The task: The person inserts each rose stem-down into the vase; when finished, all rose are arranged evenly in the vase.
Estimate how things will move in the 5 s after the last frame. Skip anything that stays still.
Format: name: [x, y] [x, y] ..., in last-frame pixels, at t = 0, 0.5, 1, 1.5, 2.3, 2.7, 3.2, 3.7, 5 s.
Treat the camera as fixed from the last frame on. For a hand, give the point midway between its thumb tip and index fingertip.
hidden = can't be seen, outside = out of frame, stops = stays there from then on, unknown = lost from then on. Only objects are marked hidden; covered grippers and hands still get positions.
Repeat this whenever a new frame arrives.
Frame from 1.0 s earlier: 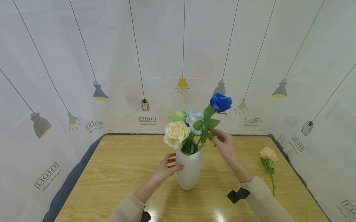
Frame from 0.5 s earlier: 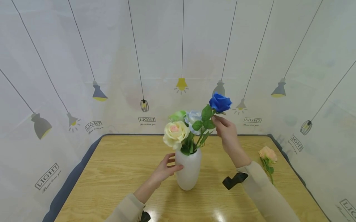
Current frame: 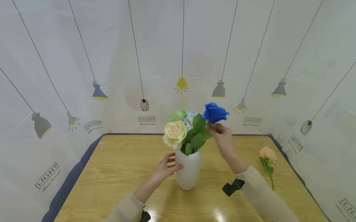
dark blue rose: [215, 114] [210, 119] [209, 120] [213, 121] stops
peach rose: [268, 157] [268, 157] [268, 157] [268, 157] [268, 157] [268, 157] [267, 157] [249, 144] [250, 96]
right hand: [206, 126] [202, 131] [201, 132] [207, 132] [254, 156] [269, 174] [262, 173] [246, 162] [229, 139]

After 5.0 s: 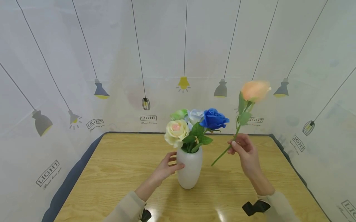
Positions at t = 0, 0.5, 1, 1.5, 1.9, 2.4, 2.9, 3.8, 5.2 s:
peach rose: [254, 94] [274, 75] [207, 89] [184, 109] [158, 130] [151, 144] [152, 142] [195, 131] [190, 130]
right hand: [231, 139] [225, 123] [203, 134] [194, 145] [194, 143] [170, 148] [173, 146] [197, 145] [203, 136]

